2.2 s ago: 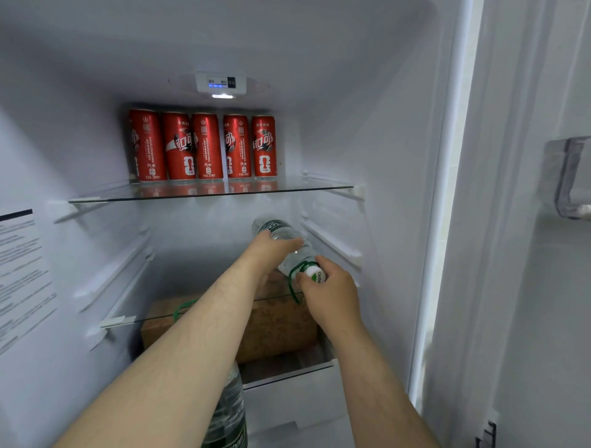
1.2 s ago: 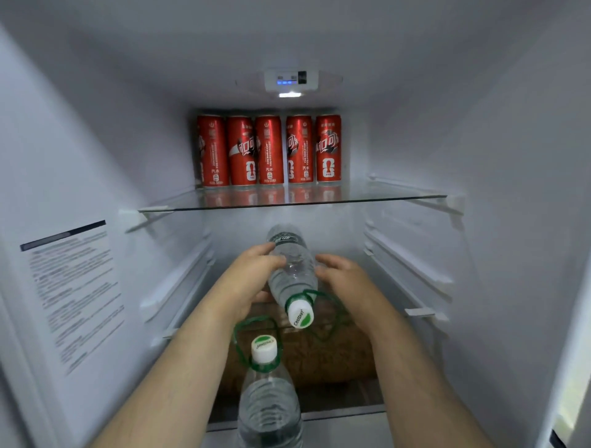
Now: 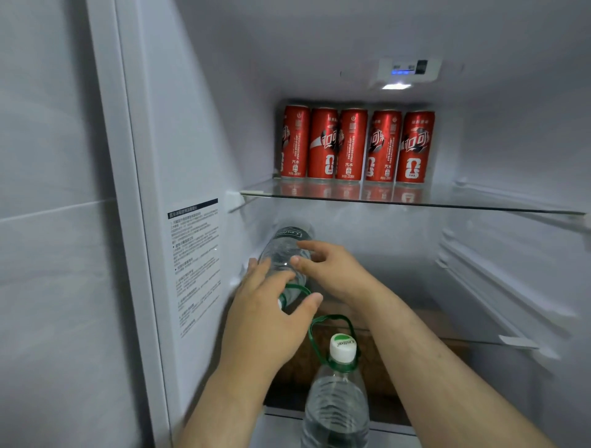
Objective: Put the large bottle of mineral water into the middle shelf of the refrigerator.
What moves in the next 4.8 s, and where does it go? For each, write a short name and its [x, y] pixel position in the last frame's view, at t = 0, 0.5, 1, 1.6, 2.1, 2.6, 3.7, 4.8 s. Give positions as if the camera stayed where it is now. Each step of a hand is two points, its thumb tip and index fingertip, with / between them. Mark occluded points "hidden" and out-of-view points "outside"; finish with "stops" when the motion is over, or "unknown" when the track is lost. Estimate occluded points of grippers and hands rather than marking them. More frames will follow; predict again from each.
large water bottle with green handle: [336, 410] [336, 410] [347, 446] outside outside outside [401, 319] [346, 264]
left hand: [317, 294]/[300, 266] [301, 381]/[283, 341] outside outside outside outside/[576, 443] [395, 317]/[404, 301] [360, 359]/[356, 310]
right hand: [290, 256]/[295, 237] [343, 326]/[335, 316] [348, 379]/[348, 357] outside outside outside [400, 300]/[404, 291] [347, 261]/[342, 245]

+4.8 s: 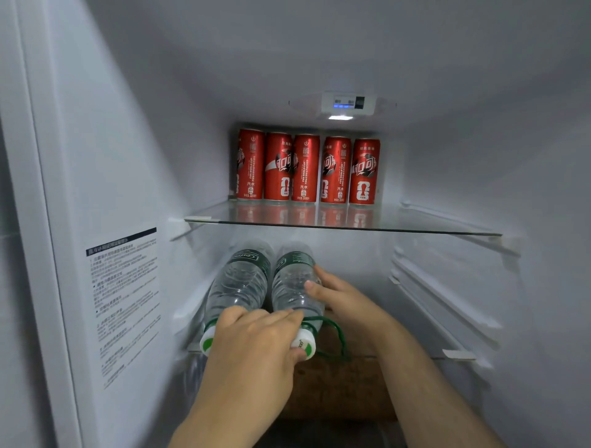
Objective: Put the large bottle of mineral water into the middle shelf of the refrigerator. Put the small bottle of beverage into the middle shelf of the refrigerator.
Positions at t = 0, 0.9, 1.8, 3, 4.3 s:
large water bottle with green handle: [297, 288] [291, 289] [321, 318] hidden hidden
left hand: [311, 388]/[307, 336] [296, 354]/[290, 331] outside/[359, 394] unknown
right hand: [300, 284]/[295, 268] [298, 279]/[293, 265] outside/[425, 385] unknown

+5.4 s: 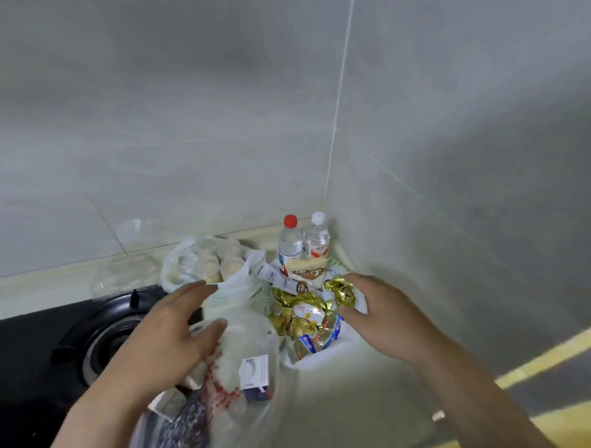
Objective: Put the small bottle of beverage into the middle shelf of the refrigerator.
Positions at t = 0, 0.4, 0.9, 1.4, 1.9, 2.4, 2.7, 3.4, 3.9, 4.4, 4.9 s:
small red-capped bottle: [291, 248] [291, 248] [292, 242] [291, 241] [280, 201] [272, 222] [298, 270] outside hidden hidden hidden
small white-capped bottle: [317, 242] [317, 242] [317, 237] [317, 237] [333, 205] [365, 234] [395, 310] outside hidden hidden hidden
left hand: [224, 319]/[219, 280] [287, 236]/[271, 212] [302, 239]/[297, 227] [303, 242]/[295, 227] [293, 205]/[283, 184] [283, 225]/[271, 202] [307, 276]/[301, 246] outside unknown
right hand: [339, 302]/[339, 270] [331, 240]/[331, 223] [309, 231]/[314, 219] [308, 237]/[316, 221] [325, 207]/[335, 186] [358, 223]/[376, 200] [382, 305]/[409, 276] unknown

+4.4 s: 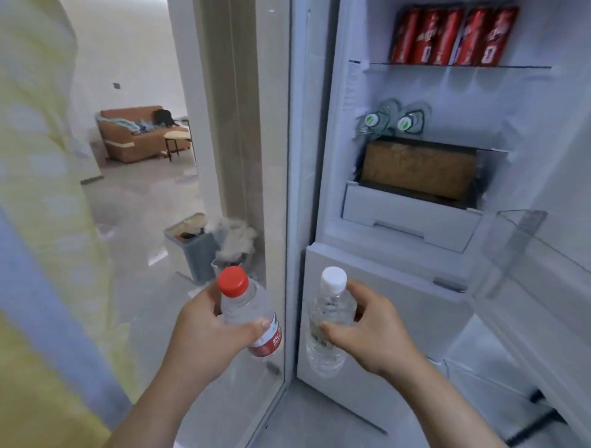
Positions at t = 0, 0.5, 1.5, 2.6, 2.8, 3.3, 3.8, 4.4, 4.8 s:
small red-capped bottle: [250, 316] [322, 244] [428, 128] [454, 119] [451, 124] [451, 128] [456, 117] [444, 119] [445, 118]
small white-capped bottle: [331, 323] [382, 265] [474, 131] [482, 121] [480, 131] [482, 130] [483, 131] [472, 127] [466, 123]
left hand: [264, 326]/[253, 296] [334, 252]/[329, 226] [438, 144]/[436, 118] [454, 130]/[467, 97] [447, 130]/[471, 104] [445, 128]/[469, 116] [462, 116]/[457, 118] [453, 116]/[453, 106] [449, 120]/[456, 107]
right hand: [321, 327]/[324, 288] [374, 265]/[384, 240] [461, 149]/[476, 109] [475, 132]/[491, 101] [476, 145]/[485, 115] [489, 133]/[478, 123] [479, 121]/[496, 114] [474, 115]/[480, 109] [464, 116]/[473, 108]

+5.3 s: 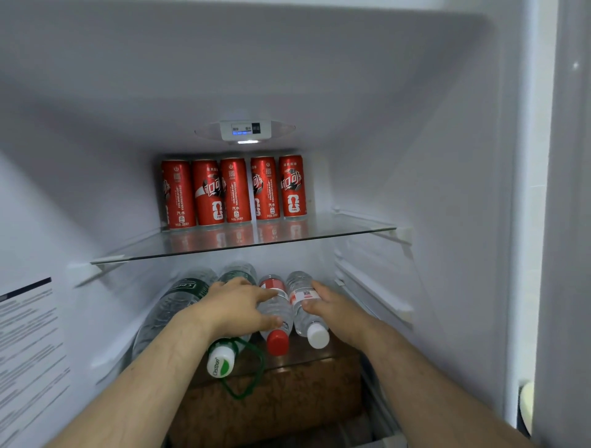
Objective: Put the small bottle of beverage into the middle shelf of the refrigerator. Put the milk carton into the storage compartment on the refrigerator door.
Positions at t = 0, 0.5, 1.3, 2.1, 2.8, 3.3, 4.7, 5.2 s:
small red-capped bottle: [275, 310] [275, 314] [281, 333] stops
small white-capped bottle: [307, 308] [307, 307] [314, 320] stops
left hand: [285, 316]/[281, 286] [277, 292]/[273, 270] [266, 429]/[242, 360] unknown
right hand: [299, 299]/[302, 280] [313, 294]/[312, 288] [329, 369]/[317, 328] unknown

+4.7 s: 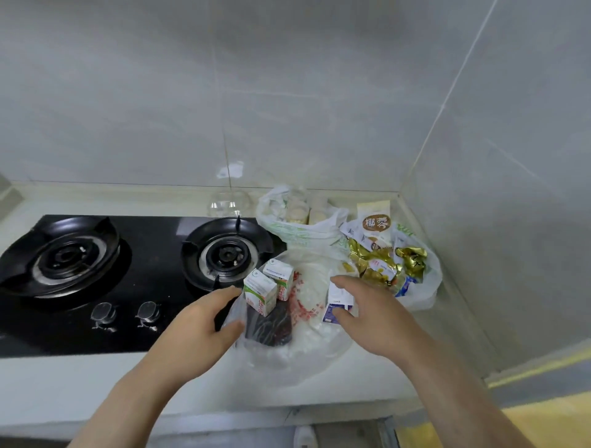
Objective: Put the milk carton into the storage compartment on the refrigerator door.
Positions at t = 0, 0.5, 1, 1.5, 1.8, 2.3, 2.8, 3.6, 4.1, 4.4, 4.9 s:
white and green milk carton: [260, 293] [259, 281] [259, 284] [246, 274] [191, 293] outside hidden hidden hidden hidden hidden
white and green milk carton: [278, 278] [278, 270] [274, 277] [277, 255] [239, 254] outside hidden hidden hidden hidden hidden
left hand: [241, 320]/[249, 285] [274, 283]/[240, 257] [276, 285]/[254, 274] [256, 281]/[235, 252] [201, 296]/[172, 258] outside unknown
right hand: [334, 305]/[329, 273] [288, 271]/[271, 243] [285, 287]/[266, 270] [276, 262]/[256, 234] [233, 260]/[217, 224] outside unknown

